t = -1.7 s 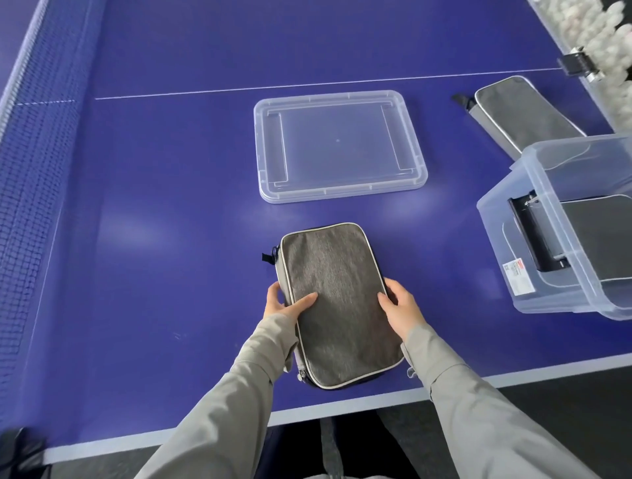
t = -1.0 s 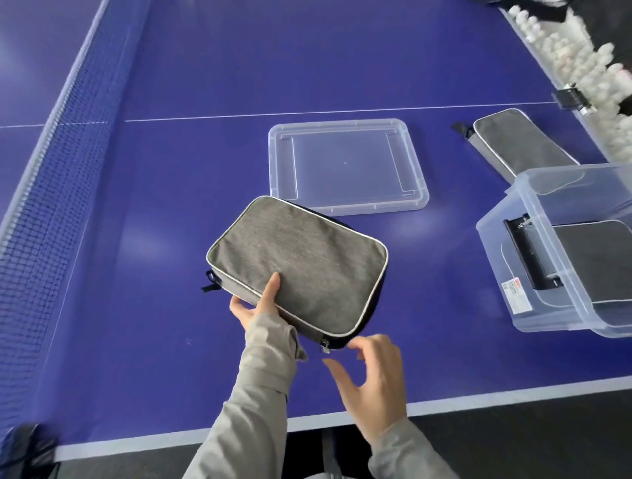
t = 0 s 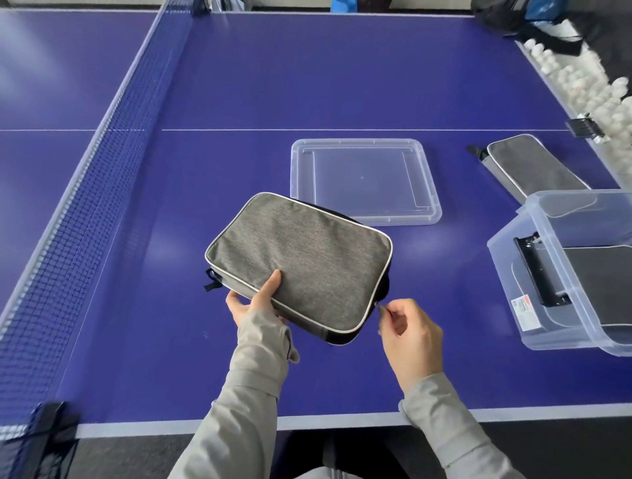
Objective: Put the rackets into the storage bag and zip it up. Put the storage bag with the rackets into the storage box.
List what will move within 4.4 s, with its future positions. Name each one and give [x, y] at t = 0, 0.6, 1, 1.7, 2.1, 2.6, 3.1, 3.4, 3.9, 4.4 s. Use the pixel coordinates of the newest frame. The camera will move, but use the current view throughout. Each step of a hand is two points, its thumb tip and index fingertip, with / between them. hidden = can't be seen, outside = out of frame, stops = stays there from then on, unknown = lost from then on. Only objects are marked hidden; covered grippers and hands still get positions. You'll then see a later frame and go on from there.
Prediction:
gray zippered racket bag: [299, 265] [298, 284] [304, 279] [296, 310] [278, 316] [270, 295] [247, 238] [305, 248] [573, 363] outside
left hand: [278, 270]/[250, 281] [271, 292]/[248, 292] [274, 288]/[249, 264] [273, 313]/[268, 256] [277, 308]/[289, 253] [263, 293]/[248, 245] [236, 258]/[219, 257] [278, 273]/[269, 263] [448, 328]/[428, 289] outside/[610, 338]
right hand: [381, 311]/[388, 313] [398, 277]/[402, 279] [386, 273]/[387, 272] [383, 238]/[385, 235] [342, 240]/[341, 239] [335, 233]/[336, 213] [311, 262]/[327, 254] [361, 279]/[376, 271] outside outside

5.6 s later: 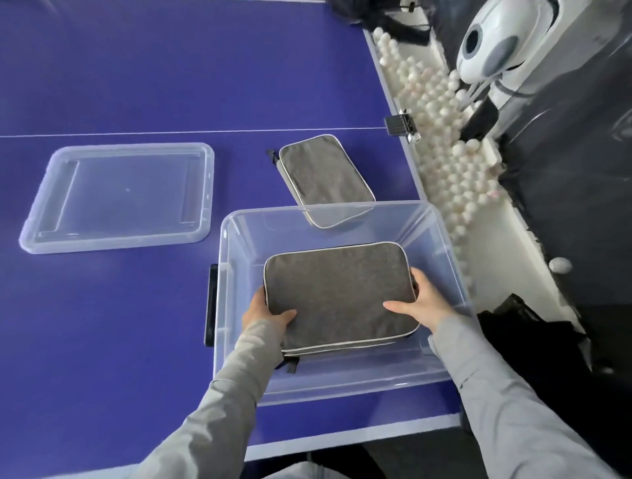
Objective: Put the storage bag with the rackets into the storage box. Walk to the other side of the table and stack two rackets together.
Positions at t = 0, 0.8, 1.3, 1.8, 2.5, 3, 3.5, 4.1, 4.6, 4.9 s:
gray zippered racket bag: [341, 297] [340, 300] [341, 318] [341, 318] hidden hidden hidden hidden hidden hidden
left hand: [293, 311]/[275, 288] [304, 322]/[266, 293] [288, 298]/[241, 258] [119, 428]/[53, 423] outside outside outside outside outside outside
right hand: [382, 308]/[397, 271] [382, 311]/[398, 274] [352, 282]/[370, 232] [144, 409]/[132, 342] outside outside outside outside outside outside

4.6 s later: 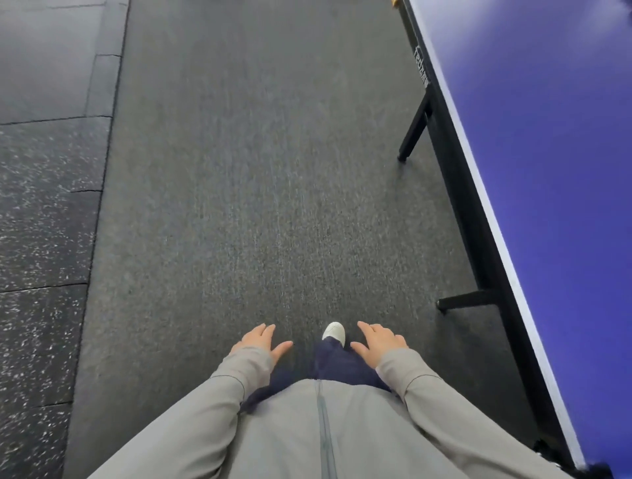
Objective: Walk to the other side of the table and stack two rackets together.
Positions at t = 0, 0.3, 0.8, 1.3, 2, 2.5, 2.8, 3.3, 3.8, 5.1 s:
left hand: [288, 339]/[270, 322] [305, 256]/[290, 244] [278, 149]/[267, 147] [297, 90]/[287, 91] [313, 4]/[307, 8] outside outside outside outside outside
right hand: [353, 342]/[359, 323] [371, 272]/[381, 260] [337, 161]/[348, 156] [351, 101]/[361, 105] [356, 13]/[364, 20] outside outside outside outside outside

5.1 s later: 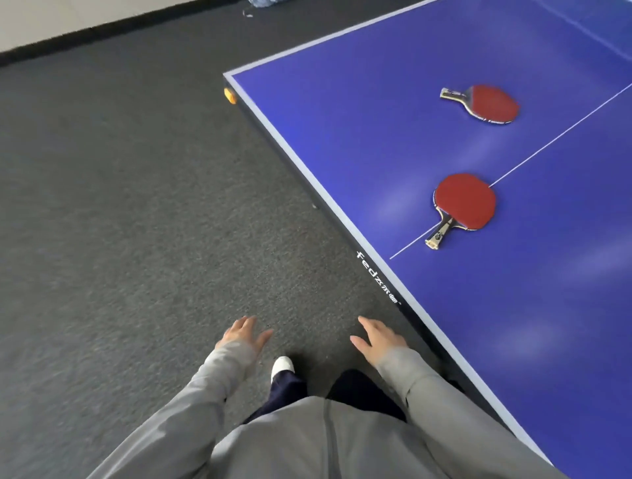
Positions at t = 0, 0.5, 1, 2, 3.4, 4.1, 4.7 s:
red table tennis racket: [462, 204] [462, 204] [465, 196] [493, 150] [440, 158] [421, 142] [420, 142]
red table tennis racket: [488, 104] [488, 104] [488, 104] [485, 101] [401, 156] [389, 154] [391, 149]
left hand: [270, 329]/[254, 314] [326, 233]/[314, 223] [354, 188]/[347, 180] [455, 105]/[451, 94] [372, 195]/[380, 186] [369, 186]/[381, 187] [371, 185]/[384, 186]
right hand: [353, 333]/[359, 314] [416, 250]/[428, 246] [427, 231]/[442, 244] [443, 189]/[453, 193] [402, 200]/[414, 204] [376, 174]/[388, 183] [381, 177]/[389, 187]

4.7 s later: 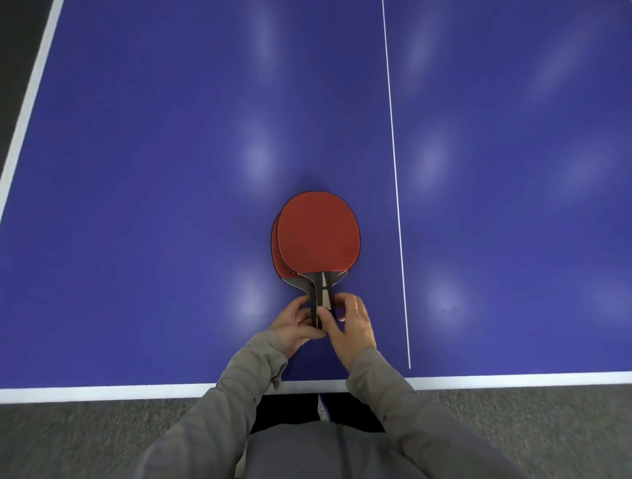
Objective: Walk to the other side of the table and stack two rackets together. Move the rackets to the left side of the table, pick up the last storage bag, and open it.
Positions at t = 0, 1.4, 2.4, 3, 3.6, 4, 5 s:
red table tennis racket: [319, 240] [619, 415] outside outside outside outside outside
red table tennis racket: [286, 260] outside outside outside outside outside outside
left hand: [324, 339]/[323, 301] [582, 476]/[558, 470] outside outside outside outside outside
right hand: [318, 310]/[331, 300] outside outside outside outside outside outside

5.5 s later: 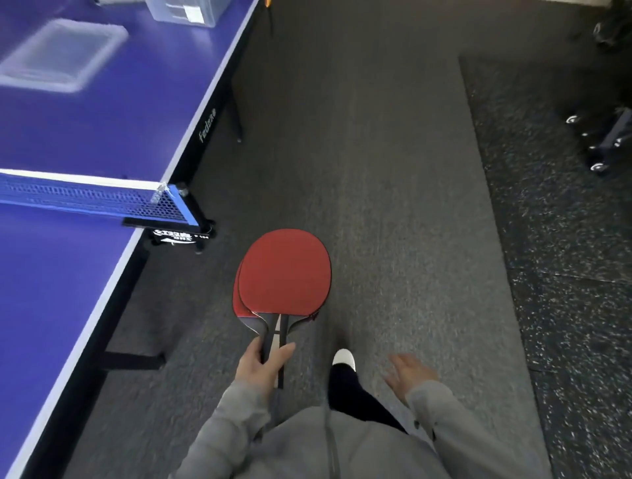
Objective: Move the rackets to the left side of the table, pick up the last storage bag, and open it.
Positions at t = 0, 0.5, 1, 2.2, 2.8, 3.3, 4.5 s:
red table tennis racket: [284, 279] [283, 142] [196, 48] [45, 86] [47, 126] [46, 127] [109, 36]
red table tennis racket: [246, 303] [258, 167] [184, 72] [53, 105] [52, 147] [51, 149] [125, 45]
left hand: [295, 342]/[283, 347] [295, 217]/[291, 222] [234, 122]/[229, 136] [109, 140]/[119, 154] [118, 166]/[117, 179] [121, 165]/[121, 176] [208, 23]/[178, 16]
right hand: [384, 371]/[387, 352] [382, 247]/[384, 237] [317, 148]/[316, 142] [172, 104]/[157, 95] [166, 119]/[145, 107] [166, 120]/[145, 107] [241, 15]/[235, 2]

